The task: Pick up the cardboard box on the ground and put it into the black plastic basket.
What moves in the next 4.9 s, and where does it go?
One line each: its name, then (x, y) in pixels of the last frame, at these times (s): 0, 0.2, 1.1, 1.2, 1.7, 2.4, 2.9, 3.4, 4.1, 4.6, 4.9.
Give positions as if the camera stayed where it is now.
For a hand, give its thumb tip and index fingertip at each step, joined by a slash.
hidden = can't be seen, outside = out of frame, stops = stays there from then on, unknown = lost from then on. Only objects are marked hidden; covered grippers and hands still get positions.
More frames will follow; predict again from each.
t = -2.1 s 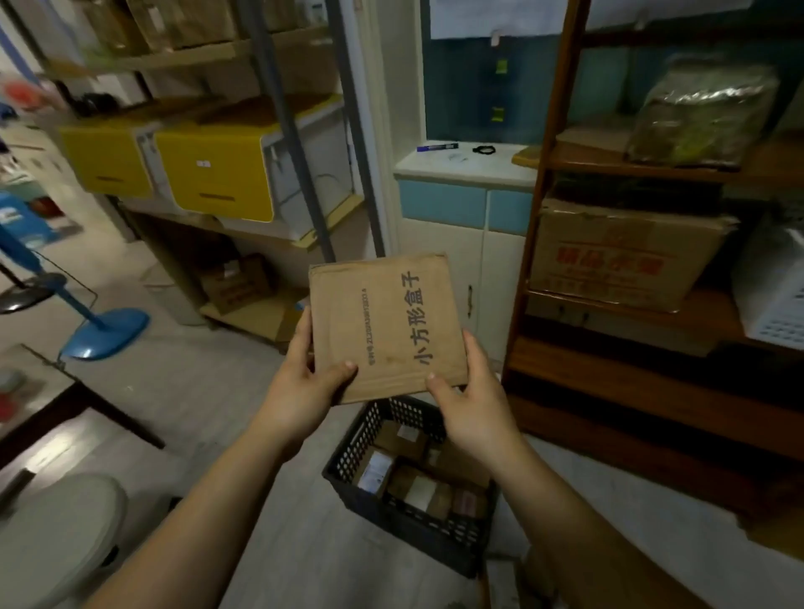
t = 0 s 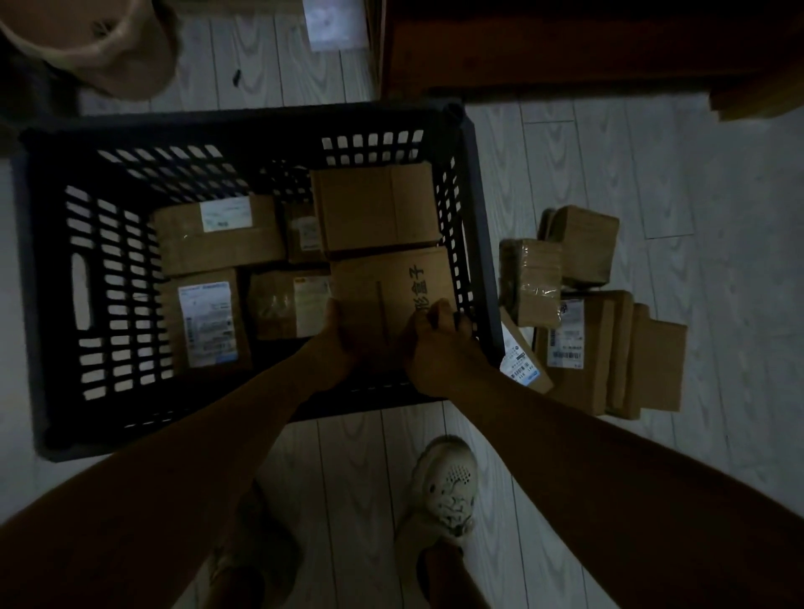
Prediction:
square cardboard box with printed Chinese text: (392, 303) (393, 308) (396, 319) stops
flat plain cardboard box: (578, 354) (578, 354) (578, 354) (578, 354) (578, 354) (578, 354) (578, 354) (579, 366) (551, 375) (586, 335) (624, 284)
left hand: (360, 349)/(331, 298) (334, 348)/(303, 291) unknown
right hand: (406, 360)/(421, 306) (414, 349)/(432, 293) unknown

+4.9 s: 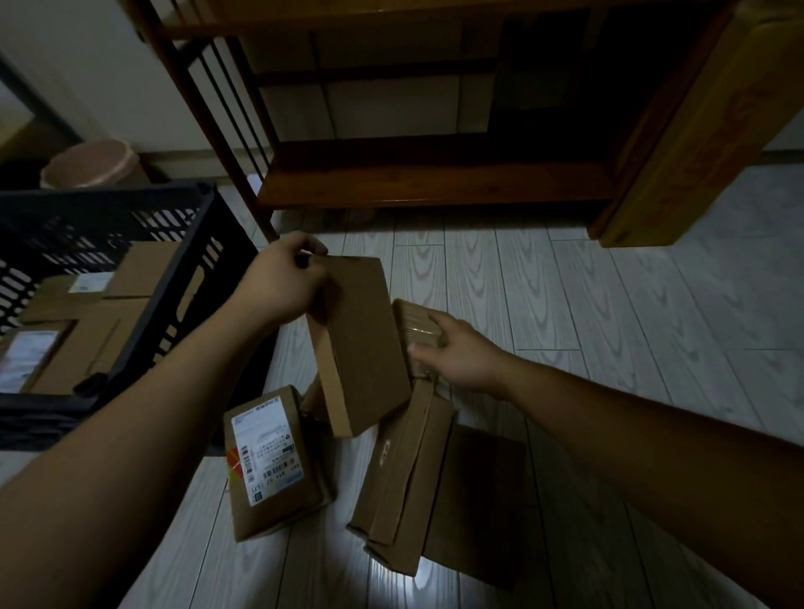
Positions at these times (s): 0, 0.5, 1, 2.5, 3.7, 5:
flat plain cardboard box: (359, 343) (423, 264) (424, 224) hidden outside (79, 285)
left hand: (323, 253)/(328, 240) (349, 276)/(326, 229) (352, 255)/(312, 201) unknown
right hand: (403, 342)/(427, 306) (469, 265)/(525, 230) (496, 225)/(546, 139) unknown

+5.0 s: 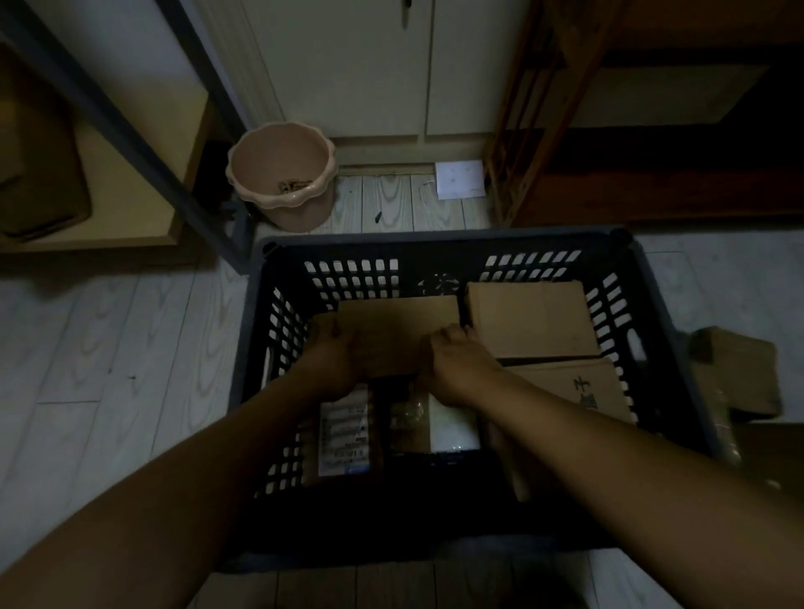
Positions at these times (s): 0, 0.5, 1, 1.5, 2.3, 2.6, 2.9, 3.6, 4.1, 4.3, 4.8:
flat cardboard box with small red-edged sticker: (790, 497) (790, 497) (790, 497) (790, 497) (790, 497) (790, 497) (790, 497) (792, 503) outside outside hidden

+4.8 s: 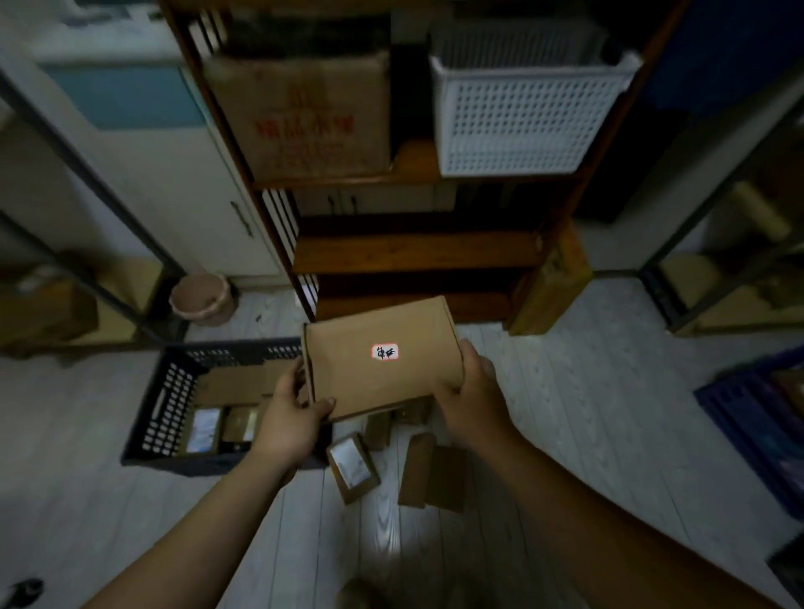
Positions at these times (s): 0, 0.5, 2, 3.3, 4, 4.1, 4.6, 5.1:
flat cardboard box with small red-edged sticker: (383, 355) (298, 302) (10, 254) (228, 380) stops
left hand: (328, 398)/(303, 352) (220, 398)/(153, 299) outside (216, 398)/(218, 380) (189, 388)/(190, 369) (172, 383)/(176, 366) (4, 339)/(21, 306) outside/(28, 402)
right hand: (435, 376)/(462, 333) (372, 355)/(419, 264) (22, 284)/(77, 236) (235, 398)/(247, 380) (215, 391)/(233, 380) (205, 382)/(225, 372) (112, 338)/(158, 320) (92, 528)/(187, 484)

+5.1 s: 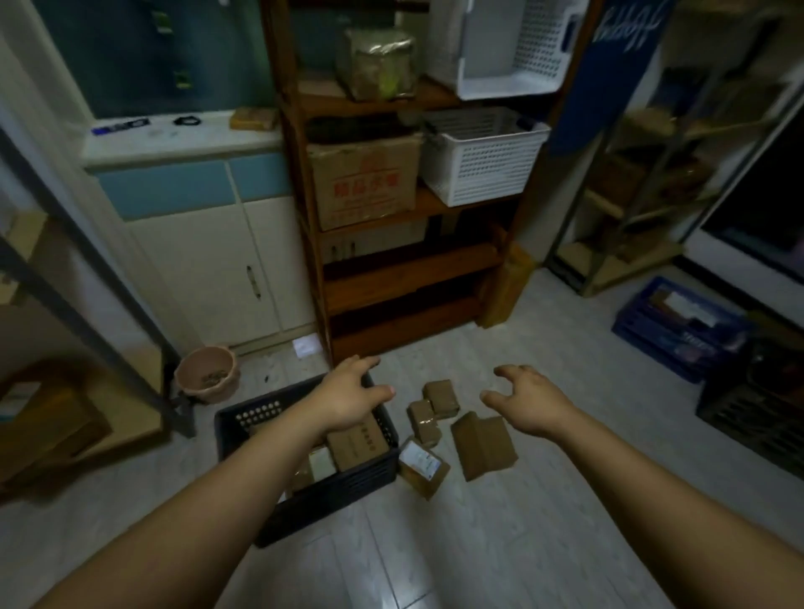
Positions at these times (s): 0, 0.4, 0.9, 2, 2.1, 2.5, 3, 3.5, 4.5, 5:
plain cardboard mailer box: (469, 446) (469, 446) (469, 446) (469, 446) (469, 446) (472, 445) (470, 410) (494, 334) (326, 339) (254, 331)
left hand: (397, 385)/(376, 353) (575, 384)/(540, 353) (561, 360)/(533, 349) (498, 425)/(483, 440) (488, 435)/(475, 450) (482, 456)/(486, 459) (478, 426)/(458, 433) (504, 359)/(469, 346) (293, 387)/(253, 366) (216, 367)/(184, 348)
right hand: (479, 387)/(497, 362) (643, 399)/(646, 374) (633, 374)/(632, 361) (514, 390)/(507, 385) (499, 400)/(493, 394) (468, 420)/(466, 412) (493, 385)/(484, 376) (542, 322)/(529, 300) (387, 343)/(379, 307) (304, 332)/(304, 302)

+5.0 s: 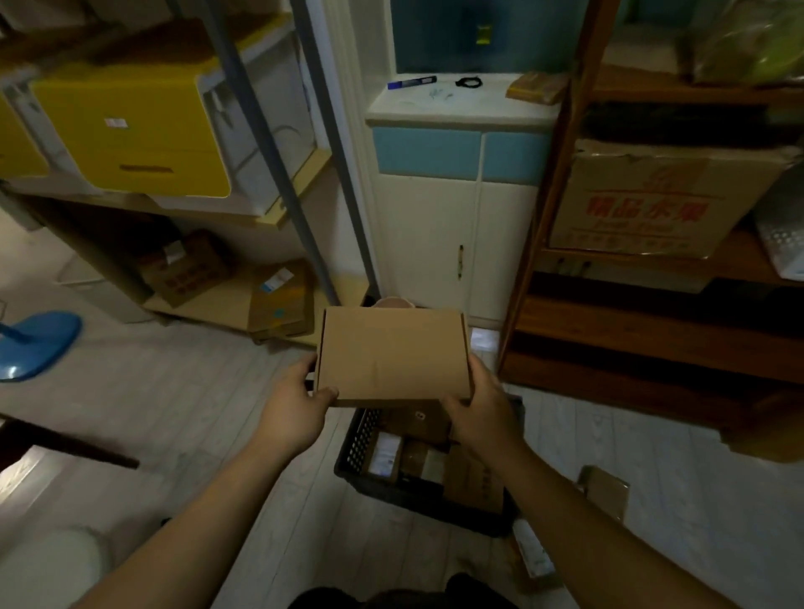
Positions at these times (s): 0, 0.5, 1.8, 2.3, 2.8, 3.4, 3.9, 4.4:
plain cardboard mailer box: (393, 355) (380, 380) (409, 456) (412, 462) stops
left hand: (333, 385)/(321, 347) (337, 384)/(344, 370) (387, 468)/(383, 457) (368, 435)/(367, 420) (376, 498)/(381, 451) outside outside outside
right hand: (439, 388)/(461, 347) (406, 416)/(430, 394) (410, 471)/(422, 465) (423, 456)/(438, 462) (480, 544)/(514, 530) outside outside outside

